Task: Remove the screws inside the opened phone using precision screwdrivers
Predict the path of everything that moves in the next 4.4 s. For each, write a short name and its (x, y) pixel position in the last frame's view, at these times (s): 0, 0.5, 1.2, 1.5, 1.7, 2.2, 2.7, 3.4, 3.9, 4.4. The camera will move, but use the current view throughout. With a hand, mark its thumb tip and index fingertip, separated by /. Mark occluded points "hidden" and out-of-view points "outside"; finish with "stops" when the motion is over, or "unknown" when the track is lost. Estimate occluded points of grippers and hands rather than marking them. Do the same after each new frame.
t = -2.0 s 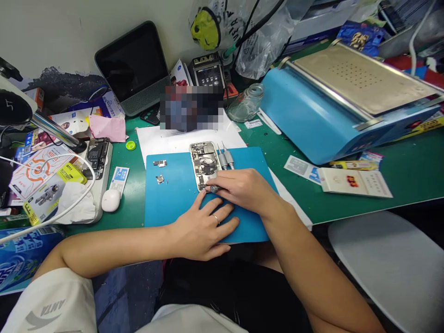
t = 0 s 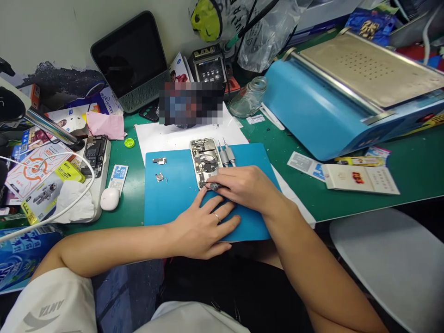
dark grey precision screwdriver: (213, 186) (214, 187) (214, 187) (215, 185) (228, 172) (233, 167) (234, 164) (242, 156) (244, 155) (238, 171)
right hand: (214, 183)/(208, 184) (216, 182)/(209, 184) (216, 182)/(210, 185) (219, 180)/(211, 182) (227, 169)/(217, 168) (226, 165)/(222, 165) (228, 166)/(223, 164) (233, 158)/(231, 141) (237, 160)/(234, 145) (226, 175)/(224, 166)

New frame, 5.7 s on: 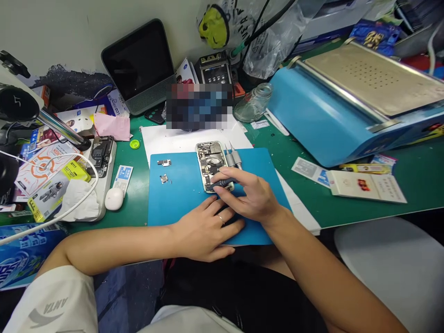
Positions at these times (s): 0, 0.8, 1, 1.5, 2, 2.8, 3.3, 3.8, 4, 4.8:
dark grey precision screwdriver: (223, 182) (223, 181) (224, 181) (255, 166) (259, 162) (252, 165) stops
left hand: (236, 250)/(241, 223) (237, 250)/(242, 223) (237, 250)/(242, 223) (240, 231)/(227, 217) (218, 182)/(208, 175) (215, 182)/(211, 181) (216, 181)/(212, 181) (216, 180)/(217, 176) (216, 181)/(213, 182) (215, 181)/(213, 181)
right hand: (215, 188)/(218, 170) (215, 188)/(217, 169) (216, 187)/(220, 169) (235, 172)/(268, 148) (239, 168)/(276, 145) (234, 172)/(271, 151) (231, 173)/(263, 151) (231, 174)/(264, 151) (231, 174)/(262, 151) (230, 172)/(260, 151)

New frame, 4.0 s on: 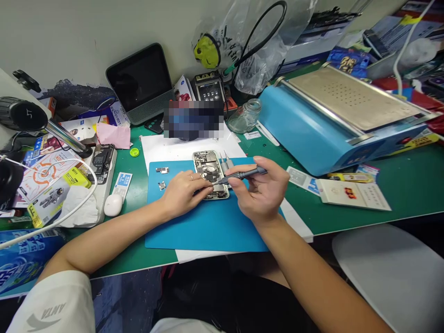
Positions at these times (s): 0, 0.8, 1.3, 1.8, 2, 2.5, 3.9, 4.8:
right hand: (226, 181)/(253, 161) (225, 180)/(250, 161) (226, 180)/(252, 154) (226, 180)/(254, 153) (222, 182)/(253, 152) (226, 180)/(254, 149) (218, 184)/(246, 162) (223, 180)/(249, 156)

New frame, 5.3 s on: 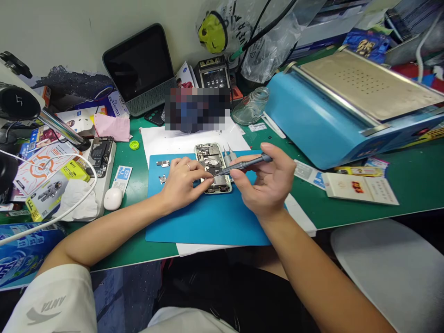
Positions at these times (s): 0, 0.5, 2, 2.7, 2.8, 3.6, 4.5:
dark grey precision screwdriver: (244, 164) (242, 165) (232, 169) (230, 169) (232, 169) (237, 165) (238, 164)
left hand: (213, 179)/(212, 180) (216, 181)/(211, 183) (209, 186)/(203, 187) (210, 185)/(203, 188) (211, 185)/(205, 186) stops
right hand: (227, 173)/(260, 147) (224, 176)/(254, 147) (223, 178)/(234, 153) (223, 176)/(231, 152) (224, 176)/(233, 151) (225, 175)/(246, 145) (227, 173)/(248, 144)

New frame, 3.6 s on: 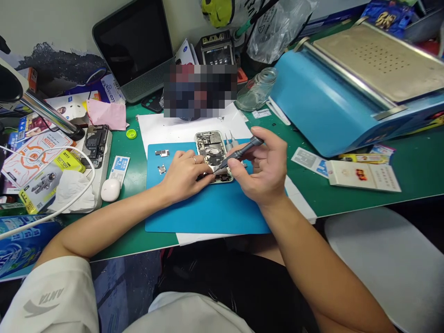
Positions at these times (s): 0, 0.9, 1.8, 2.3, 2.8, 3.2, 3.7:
dark grey precision screwdriver: (239, 153) (240, 151) (231, 158) (232, 159) (230, 162) (231, 162) (234, 158)
left hand: (215, 176)/(208, 177) (216, 175)/(208, 175) (208, 174)/(204, 174) (208, 173)/(203, 174) (233, 221)/(219, 213) (233, 222)/(219, 211) (231, 221)/(217, 210)
right hand: (226, 164)/(249, 130) (228, 161)/(252, 129) (222, 167)/(236, 140) (225, 166)/(235, 142) (228, 165)/(227, 149) (227, 163)/(227, 148) (229, 162)/(226, 146)

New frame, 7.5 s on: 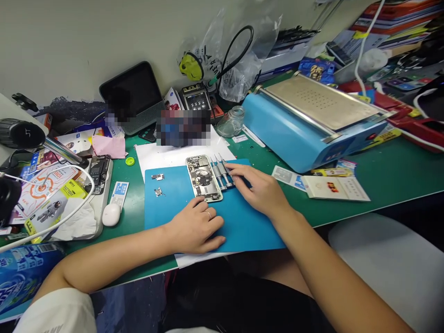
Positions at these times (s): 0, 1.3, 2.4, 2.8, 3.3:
dark grey precision screwdriver: (232, 173) (235, 170) (259, 168) (274, 171) (214, 190)
left hand: (227, 241)/(214, 228) (227, 241)/(215, 229) (227, 242)/(215, 230) (229, 245)/(216, 236) (230, 265)/(215, 258)
right hand: (234, 178)/(228, 176) (237, 177)/(234, 176) (253, 171)/(262, 150) (261, 175)/(289, 156) (208, 196)/(216, 175)

